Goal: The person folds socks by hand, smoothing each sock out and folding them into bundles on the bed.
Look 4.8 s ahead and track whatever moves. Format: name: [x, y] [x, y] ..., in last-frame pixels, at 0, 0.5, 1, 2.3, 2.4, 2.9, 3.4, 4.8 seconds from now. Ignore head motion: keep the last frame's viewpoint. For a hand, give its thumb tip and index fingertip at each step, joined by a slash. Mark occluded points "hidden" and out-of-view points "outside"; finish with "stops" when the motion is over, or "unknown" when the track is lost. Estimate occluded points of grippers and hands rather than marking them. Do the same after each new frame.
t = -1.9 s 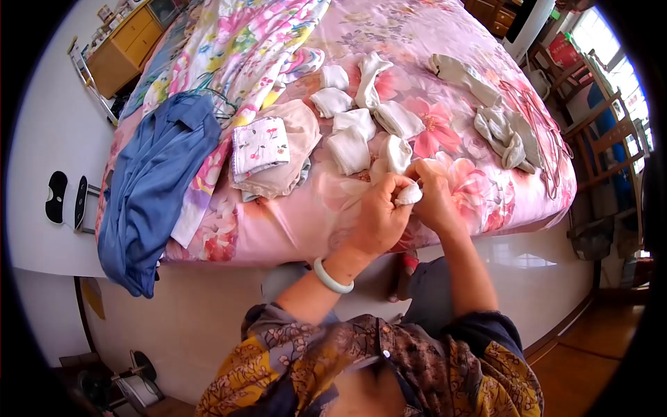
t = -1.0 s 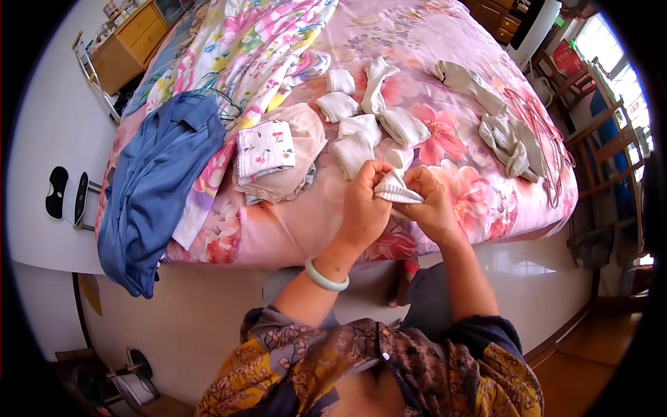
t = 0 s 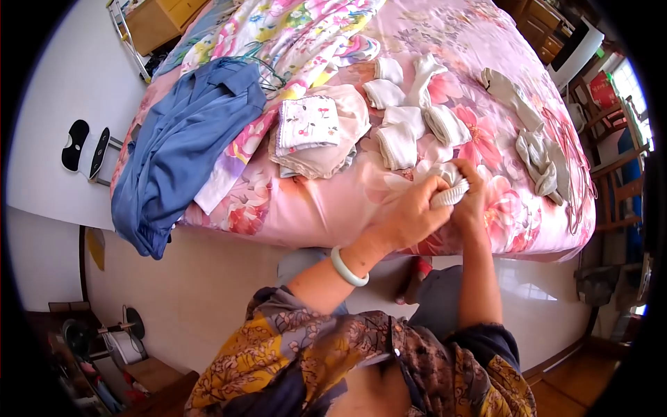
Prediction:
white ribbed-cuff sock: [449, 186] [427, 180] [459, 191] [445, 166] [446, 164] [445, 169] [465, 175] [458, 195]
left hand: [442, 206]/[443, 197] [418, 166]/[419, 153] [447, 192]/[460, 188] [443, 174]/[451, 158] [442, 176]/[451, 160] [444, 171]/[451, 161] [437, 172]/[446, 163] [418, 172]/[425, 154]
right hand: [440, 181]/[446, 166] [431, 194]/[431, 171] [469, 169]/[465, 163] [475, 168]/[459, 161] [476, 166]/[460, 156] [455, 178]/[453, 172] [503, 164]/[491, 160] [501, 178]/[500, 178]

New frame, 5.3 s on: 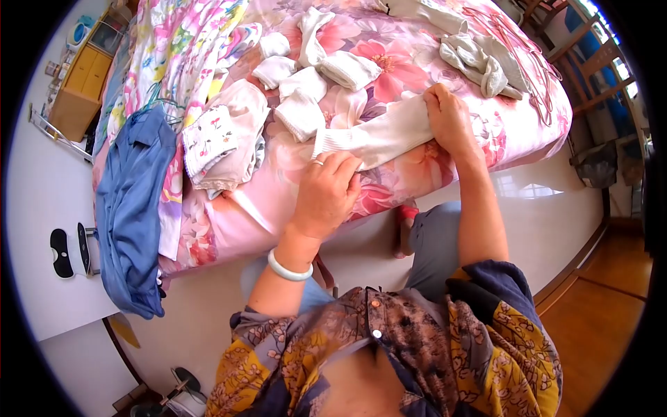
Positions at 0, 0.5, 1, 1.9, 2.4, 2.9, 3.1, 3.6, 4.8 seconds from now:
white ribbed-cuff sock: [380, 136] [400, 137] [407, 135] [394, 140] [424, 124] stops
white ribbed-cuff sock: [311, 36] [311, 36] [311, 36] [311, 36] [278, 30] [280, 132] [281, 128] [313, 117] [321, 114]
left hand: [355, 175]/[358, 164] [375, 184]/[374, 172] [386, 166]/[379, 132] [361, 149]/[360, 133] [318, 128]/[326, 119] [233, 127]/[250, 119] [224, 126]/[239, 111] [297, 147]/[292, 116] [314, 131]/[311, 129]
right hand: [429, 94]/[429, 95] [453, 100]/[453, 105] [443, 109]/[448, 109] [323, 33]/[342, 35] [277, 6]/[276, 11] [325, 127]/[319, 129] [329, 123]/[327, 127] [339, 138]/[301, 121] [351, 107]/[341, 107]

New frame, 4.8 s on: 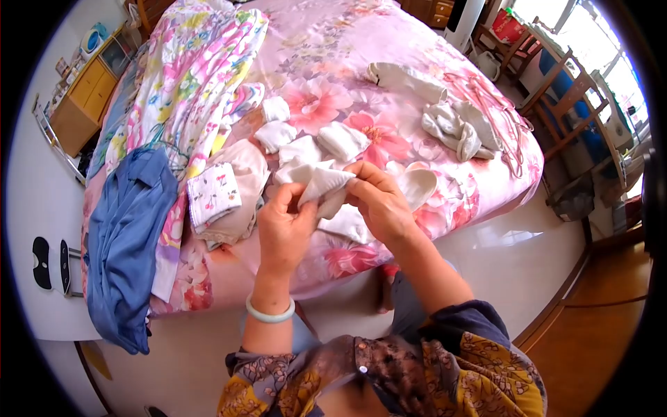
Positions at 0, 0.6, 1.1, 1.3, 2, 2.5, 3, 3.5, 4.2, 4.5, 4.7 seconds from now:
white ribbed-cuff sock: [323, 185] [309, 196] [351, 190] [342, 193] [366, 188] [319, 199] [360, 197] [337, 205] [357, 224] [348, 211] [348, 211]
left hand: [315, 198]/[312, 197] [281, 192]/[282, 185] [350, 209]/[348, 203] [321, 200]/[327, 190] [365, 219]/[361, 204] [315, 193]/[306, 176] [359, 217]/[350, 200] [326, 198]/[333, 184] [352, 246]/[361, 210] [345, 228]/[352, 193] [355, 232]/[355, 195]
right hand: [348, 180]/[340, 179] [316, 220]/[322, 200] [348, 176]/[347, 165] [342, 185]/[342, 165] [370, 171]/[374, 145] [325, 211]/[333, 194] [352, 182]/[362, 154] [346, 207]/[330, 180] [332, 195]/[328, 199] [338, 187]/[334, 192] [339, 198]/[333, 196]

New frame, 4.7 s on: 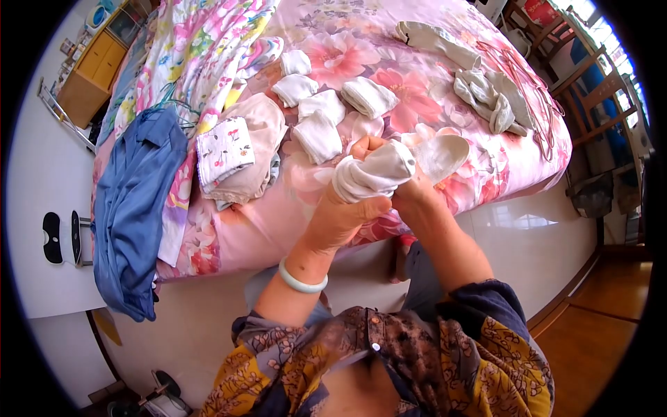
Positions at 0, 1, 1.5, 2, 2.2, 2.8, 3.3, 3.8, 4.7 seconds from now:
white ribbed-cuff sock: [375, 172] [363, 146] [389, 148] [367, 146] [371, 144] [405, 148] [385, 150] [386, 159] [401, 170]
left hand: [383, 198]/[385, 155] [365, 171]/[370, 147] [345, 171]/[351, 149] [292, 132]/[307, 157] [284, 139]/[298, 153] [343, 146]/[329, 139] [305, 146]/[328, 133] [306, 161]/[338, 145] [360, 203]/[360, 163]
right hand: [364, 157]/[358, 155] [407, 120]/[395, 124] [451, 103]/[439, 101] [436, 105]/[423, 103] [441, 101]/[428, 104] [483, 107]/[470, 100] [455, 106]/[444, 104] [442, 104]/[432, 106] [462, 110]/[452, 111]

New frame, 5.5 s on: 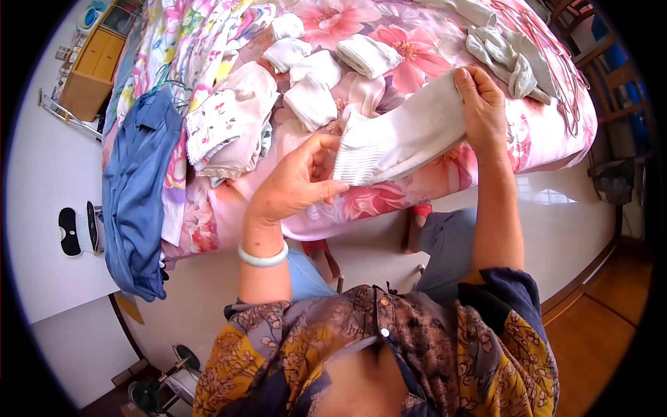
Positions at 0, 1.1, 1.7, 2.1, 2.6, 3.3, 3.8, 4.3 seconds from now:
white ribbed-cuff sock: [405, 158] [405, 158] hidden hidden hidden [412, 137] [413, 136] [425, 135]
white ribbed-cuff sock: [401, 132] [455, 194] [405, 127] [410, 137] [406, 137] [410, 134] [410, 131] [423, 130]
left hand: [345, 186]/[344, 149] [353, 210]/[360, 205] [330, 120]/[332, 118] [354, 125]/[343, 112] [323, 115]/[321, 100] [414, 213]/[417, 164] [426, 199]/[416, 143] [423, 189]/[416, 130]
right hand: [458, 71]/[451, 76] [582, 172]/[540, 177] [487, 80]/[477, 78] [464, 96]/[465, 98] [468, 96]/[469, 96] [469, 95]/[471, 94] [469, 96]/[472, 94] [472, 92]/[475, 87]

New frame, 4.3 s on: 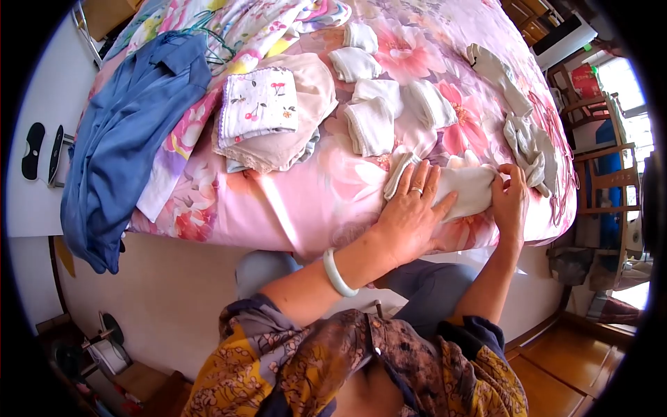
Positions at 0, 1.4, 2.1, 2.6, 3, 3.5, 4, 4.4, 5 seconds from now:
white ribbed-cuff sock: [452, 195] [467, 191] [468, 189] [466, 188] [486, 186] [443, 197] [446, 194] [466, 189] [441, 193]
white ribbed-cuff sock: [454, 191] [464, 186] [465, 185] [464, 183] [479, 189] [439, 198] [442, 196] [462, 191] [438, 196]
right hand: [502, 174]/[504, 169] [514, 168]/[508, 166] [511, 165]/[510, 162] [510, 167]/[508, 163] [521, 178]/[516, 165] [490, 190]/[488, 185] [491, 175]/[490, 172] [498, 174]/[495, 170] [438, 220]/[440, 201]

